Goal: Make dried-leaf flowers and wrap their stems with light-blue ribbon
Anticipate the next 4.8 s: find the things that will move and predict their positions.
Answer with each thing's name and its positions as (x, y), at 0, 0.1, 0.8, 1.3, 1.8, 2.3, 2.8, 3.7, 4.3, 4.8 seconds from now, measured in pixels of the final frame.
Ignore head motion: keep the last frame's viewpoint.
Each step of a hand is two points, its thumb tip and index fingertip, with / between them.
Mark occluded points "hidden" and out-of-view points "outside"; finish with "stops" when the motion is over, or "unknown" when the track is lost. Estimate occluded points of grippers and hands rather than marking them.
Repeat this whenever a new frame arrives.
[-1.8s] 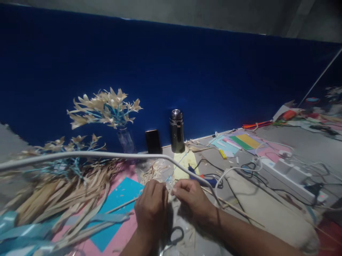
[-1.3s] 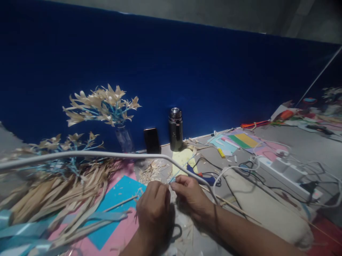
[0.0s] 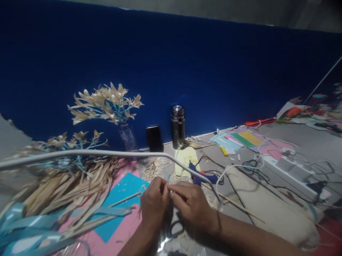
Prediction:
dried-leaf flower with light-blue wrapped stem: (169, 179) (172, 180) (177, 162) (176, 163) (181, 168) (166, 162) (168, 164) (169, 167) (167, 168) (154, 159)
left hand: (169, 184)/(167, 191) (171, 183)/(169, 189) (176, 180)/(172, 187) (174, 177)/(172, 186) (180, 183)/(176, 188) (171, 177)/(169, 180) (166, 173)/(169, 181) (171, 179)/(171, 189) (169, 177)/(168, 179) (166, 171)/(160, 179)
right hand: (171, 194)/(167, 198) (170, 195)/(170, 198) (176, 174)/(181, 184) (173, 179)/(174, 182) (173, 180)/(177, 182) (168, 189)/(172, 189) (167, 191)/(172, 195) (165, 200)/(170, 202) (166, 195)/(171, 200) (169, 186)/(171, 192)

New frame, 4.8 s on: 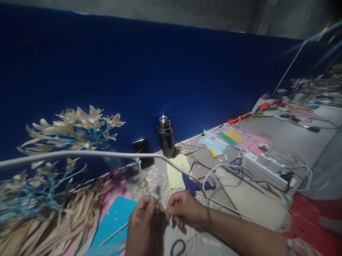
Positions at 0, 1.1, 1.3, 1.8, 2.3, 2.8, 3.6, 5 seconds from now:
dried-leaf flower with light-blue wrapped stem: (145, 181) (137, 193) (140, 192) (143, 189) (147, 200) (158, 191) (153, 183) hidden
left hand: (161, 198)/(155, 206) (154, 211)/(154, 219) (155, 212)/(155, 219) (155, 210)/(152, 213) (136, 224)/(134, 236) (158, 194)/(159, 198) (148, 192)/(150, 192) unknown
right hand: (165, 211)/(168, 213) (170, 199)/(172, 205) (172, 200)/(175, 200) (175, 193)/(176, 193) (174, 198)/(176, 204) (171, 204)/(170, 207) (173, 192)/(170, 195) (175, 189)/(180, 199)

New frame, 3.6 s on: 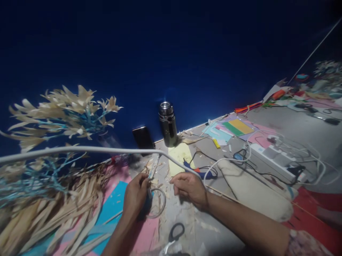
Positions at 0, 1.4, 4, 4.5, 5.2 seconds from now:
dried-leaf flower with light-blue wrapped stem: (154, 171) hidden hidden hidden (148, 189)
small dried-leaf flower with short thin stem: (191, 142) (191, 142) (191, 142) (199, 120) (154, 186)
right hand: (173, 181)/(171, 183) (175, 179)/(180, 188) (193, 133)/(195, 130) (199, 124)/(200, 124) (152, 189)/(153, 183)

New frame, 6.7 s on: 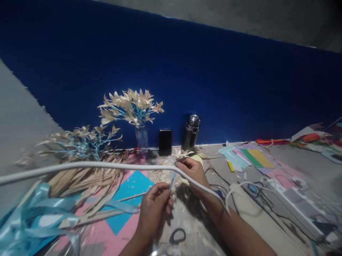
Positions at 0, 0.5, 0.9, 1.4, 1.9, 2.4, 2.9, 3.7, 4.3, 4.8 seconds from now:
dried-leaf flower with light-blue wrapped stem: (174, 176) (171, 181) (169, 180) (167, 176) (164, 175) (165, 174) (163, 177) (167, 184) (166, 179) (166, 178)
small dried-leaf flower with short thin stem: (181, 159) (179, 163) (180, 163) (174, 161) (171, 159) (173, 160) (170, 159) (176, 166) (171, 163) (164, 162)
left hand: (170, 189)/(168, 188) (167, 187)/(166, 195) (163, 186)/(162, 196) (162, 186)/(160, 192) (160, 186)/(158, 190) (160, 186)/(158, 192) (159, 187)/(156, 192) (162, 194)/(161, 199) (162, 188)/(160, 193) (165, 190)/(163, 196)
right hand: (175, 164)/(179, 170) (171, 168)/(173, 171) (169, 173)/(174, 173) (171, 169)/(173, 172) (168, 171)/(172, 175) (171, 172)/(172, 173) (167, 177)/(169, 178) (169, 177)/(168, 182) (170, 174)/(166, 180) (167, 175)/(166, 179)

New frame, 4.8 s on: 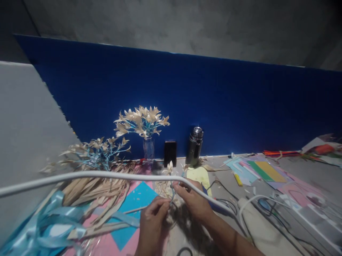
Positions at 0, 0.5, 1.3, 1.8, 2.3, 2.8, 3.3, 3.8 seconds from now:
small dried-leaf flower with short thin stem: (170, 172) (174, 168) (175, 170) (178, 174) (180, 172) (180, 172) stops
left hand: (172, 201)/(169, 207) (164, 196)/(162, 204) (167, 199)/(165, 205) (169, 203)/(167, 211) (164, 206)/(170, 203) (163, 207)/(168, 201) (164, 208)/(171, 200) (164, 203)/(169, 203)
right hand: (174, 185)/(173, 189) (173, 186)/(176, 188) (174, 181)/(172, 190) (176, 184)/(173, 196) (173, 187)/(173, 192) stops

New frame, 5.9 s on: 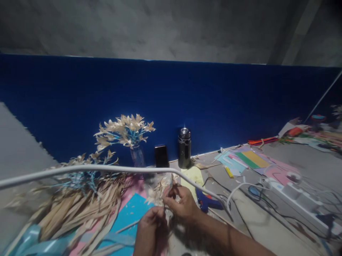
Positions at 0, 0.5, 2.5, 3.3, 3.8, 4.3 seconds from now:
dried-leaf flower with light-blue wrapped stem: (168, 193) (163, 194) (169, 199) (171, 200) (174, 203) (173, 200)
small dried-leaf flower with short thin stem: (173, 182) (170, 180) (173, 186) (176, 187) (178, 190) (177, 190)
right hand: (164, 198)/(166, 202) (166, 196)/(165, 199) (167, 196)/(169, 200) (170, 195)/(175, 200) (169, 200)/(172, 204) (168, 198)/(172, 201)

